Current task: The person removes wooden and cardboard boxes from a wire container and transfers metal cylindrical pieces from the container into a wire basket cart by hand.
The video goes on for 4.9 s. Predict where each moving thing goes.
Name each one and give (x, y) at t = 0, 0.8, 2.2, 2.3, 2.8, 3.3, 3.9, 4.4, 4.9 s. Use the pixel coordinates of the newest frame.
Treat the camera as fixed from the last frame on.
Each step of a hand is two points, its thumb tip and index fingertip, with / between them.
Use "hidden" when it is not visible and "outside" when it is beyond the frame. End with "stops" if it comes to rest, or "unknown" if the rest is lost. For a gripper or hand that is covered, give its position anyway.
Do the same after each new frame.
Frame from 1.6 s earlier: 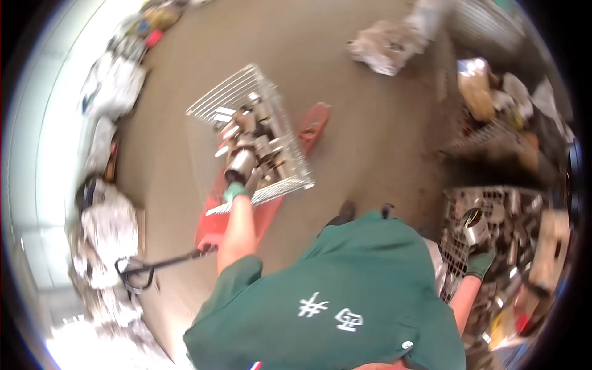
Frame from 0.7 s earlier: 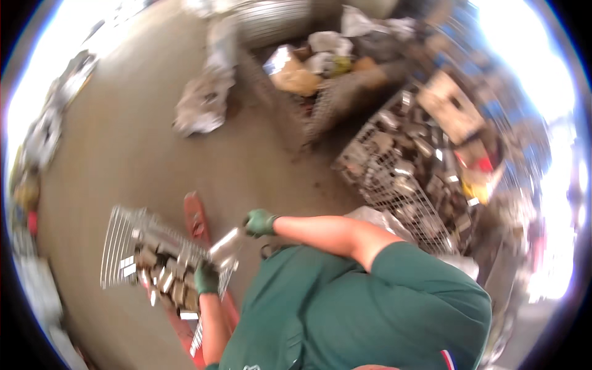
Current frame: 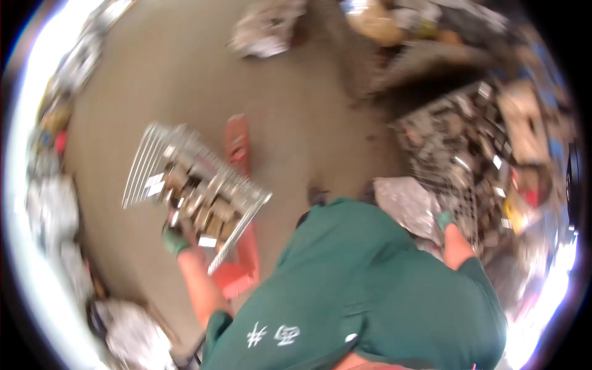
shiny metal cylinder: hidden (478, 129) (469, 220) (455, 227) (383, 228) (215, 218) hidden hidden hidden
shiny metal cylinder: hidden hidden (491, 148) (485, 150) (479, 157) (469, 168) (310, 250) hidden hidden
left hand: (174, 217)/(172, 214) (318, 133)/(319, 133) (485, 159)/(489, 163) (482, 161)/(482, 161) (495, 137)/(494, 132) (476, 159)/(477, 164) (417, 251)/(426, 264) (535, 118)/(545, 115) (512, 101)/(514, 102)
right hand: (439, 212)/(442, 210) (474, 133)/(477, 132) (470, 231)/(465, 221) (456, 241)/(450, 231) (374, 230)/(379, 228) (223, 226)/(227, 223) (314, 251)/(313, 254) (301, 252)/(298, 245) (440, 222)/(432, 222)

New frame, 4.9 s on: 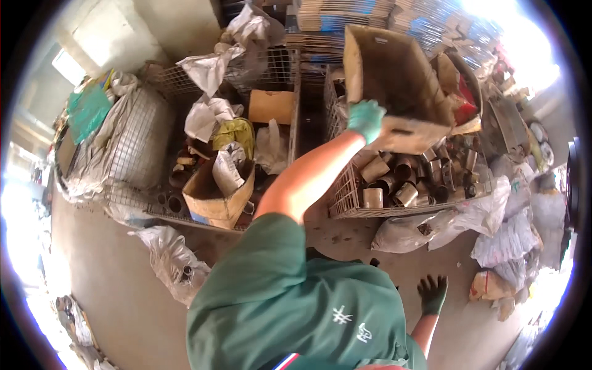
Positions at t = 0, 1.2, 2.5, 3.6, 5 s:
wooden box with handle slots: (396, 88) (389, 107) (208, 123) stops
shiny metal cylinder: hidden hidden (359, 120) (363, 121) (431, 274)
shiny metal cylinder: hidden hidden (341, 105) (341, 105) (351, 112)
left hand: (379, 123)/(380, 117) (322, 172)/(324, 151) (267, 161)/(268, 160) (358, 120)/(352, 112) (355, 108)/(350, 101)
right hand: (445, 281)/(439, 275) (412, 191)/(409, 187) (423, 249)/(420, 250) (401, 298)/(401, 294) (434, 289)/(420, 278)

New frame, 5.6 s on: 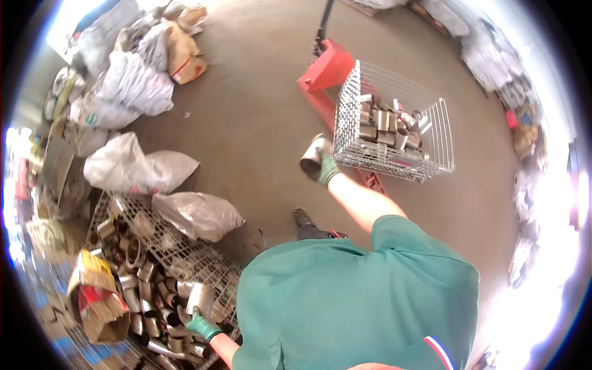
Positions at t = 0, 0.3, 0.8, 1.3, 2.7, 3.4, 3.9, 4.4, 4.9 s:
shiny metal cylinder: (316, 155) (376, 130) hidden hidden hidden hidden hidden hidden hidden
shiny metal cylinder: (199, 301) (225, 225) (301, 163) (386, 122) hidden hidden hidden hidden hidden
dull metal cylinder: hidden hidden hidden hidden (186, 289) (197, 259) (188, 274) hidden hidden
metal cylinder with wires: (182, 326) (182, 326) (182, 326) (182, 326) (182, 326) (181, 324) (173, 334) (180, 307) (203, 227)
dull metal cylinder: (175, 342) (175, 342) (175, 342) (175, 342) (175, 342) (175, 342) (175, 342) (175, 342) (180, 331)
left hand: (194, 306)/(178, 304) (219, 243)/(199, 230) (272, 178)/(261, 159) (226, 286)/(219, 284) (189, 313)/(183, 313) (177, 324)/(171, 324) (183, 334)/(179, 335) (186, 312)/(182, 305) (173, 336)/(172, 340)
right hand: (320, 147)/(318, 154) (355, 129)/(353, 133) (321, 154)/(317, 144) (370, 129)/(370, 127) (177, 280)/(177, 273) (185, 258)/(183, 244) (177, 277)/(176, 271) (176, 294)/(177, 289) (198, 226)/(198, 219)

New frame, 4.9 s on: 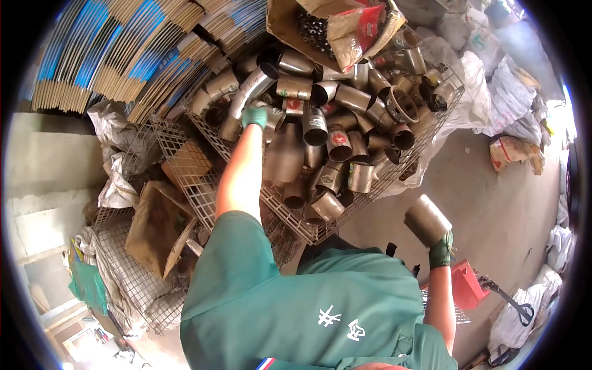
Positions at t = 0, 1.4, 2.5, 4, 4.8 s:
metal cylinder with wires: (427, 220) (447, 300) hidden hidden hidden
dull metal cylinder: (270, 117) (465, 284) hidden hidden hidden
shiny metal cylinder: (314, 125) (314, 125) (314, 125) (376, 186) (413, 209)
left hand: (264, 106)/(253, 100) (447, 278)/(448, 279) (329, 211)/(327, 202) (376, 182)/(386, 183) (307, 151)/(310, 148)
right hand: (437, 225)/(436, 218) (436, 278)/(440, 273) (427, 294)/(427, 290) (394, 198)/(401, 159) (426, 214)/(423, 202)

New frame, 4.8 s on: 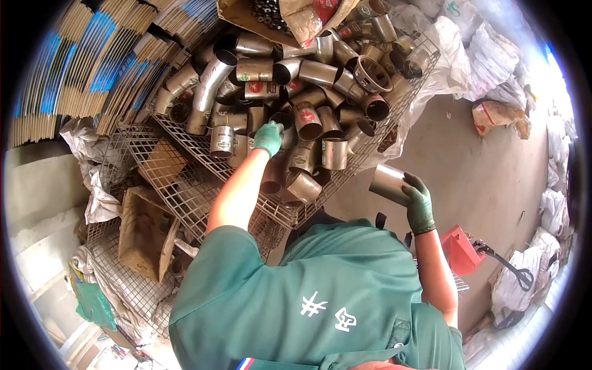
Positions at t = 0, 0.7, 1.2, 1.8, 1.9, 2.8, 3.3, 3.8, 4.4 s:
shiny metal cylinder: (392, 184) (378, 169) hidden hidden hidden hidden hidden hidden hidden
metal cylinder with wires: (282, 132) (338, 162) (373, 175) (391, 188) (393, 192) (439, 285) hidden hidden hidden
metal cylinder with wires: (260, 150) (260, 150) (260, 150) (259, 152) (258, 152) (411, 211) (449, 254) (449, 274) (426, 317)
left hand: (278, 133)/(281, 130) (306, 156)/(319, 152) (346, 166)/(349, 167) (273, 136)/(266, 126) (257, 142)/(254, 135) (376, 198)/(384, 203) (433, 232)/(434, 235) (438, 244)/(436, 248) (348, 192)/(346, 184)
right hand: (408, 188)/(404, 175) (386, 176)/(387, 158) (386, 172)/(385, 159) (403, 183)/(405, 169) (405, 189)/(409, 170) (435, 289)/(435, 287) (443, 282)/(440, 274) (438, 279)/(439, 276) (421, 309)/(418, 309)

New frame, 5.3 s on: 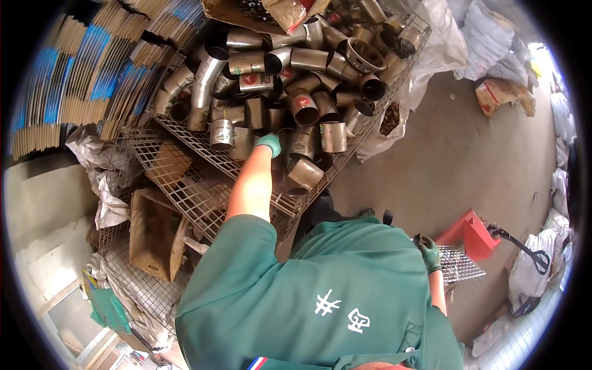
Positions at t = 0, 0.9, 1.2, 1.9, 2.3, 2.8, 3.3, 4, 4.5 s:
metal cylinder with red label: (280, 145) (353, 151) (355, 146) (365, 140) (358, 140) (363, 162) (425, 218) (454, 307) hidden
metal cylinder with wires: (302, 143) (302, 143) (299, 142) (292, 140) (296, 129) (298, 126) (417, 164) (445, 203) (443, 266)
left hand: (276, 145)/(275, 138) (335, 167)/(343, 159) (306, 129)/(307, 112) (281, 137)/(282, 127) (278, 127)/(280, 117) (293, 135)/(305, 136) (425, 214)/(433, 195) (442, 203)/(440, 210) (464, 262)/(459, 261)
right hand: (420, 244)/(422, 237) (365, 146)/(361, 139) (379, 148)/(372, 149) (388, 148)/(381, 144) (372, 139)/(372, 125) (389, 154)/(381, 139) (441, 217)/(444, 190) (452, 304)/(451, 305) (446, 282)/(446, 270)

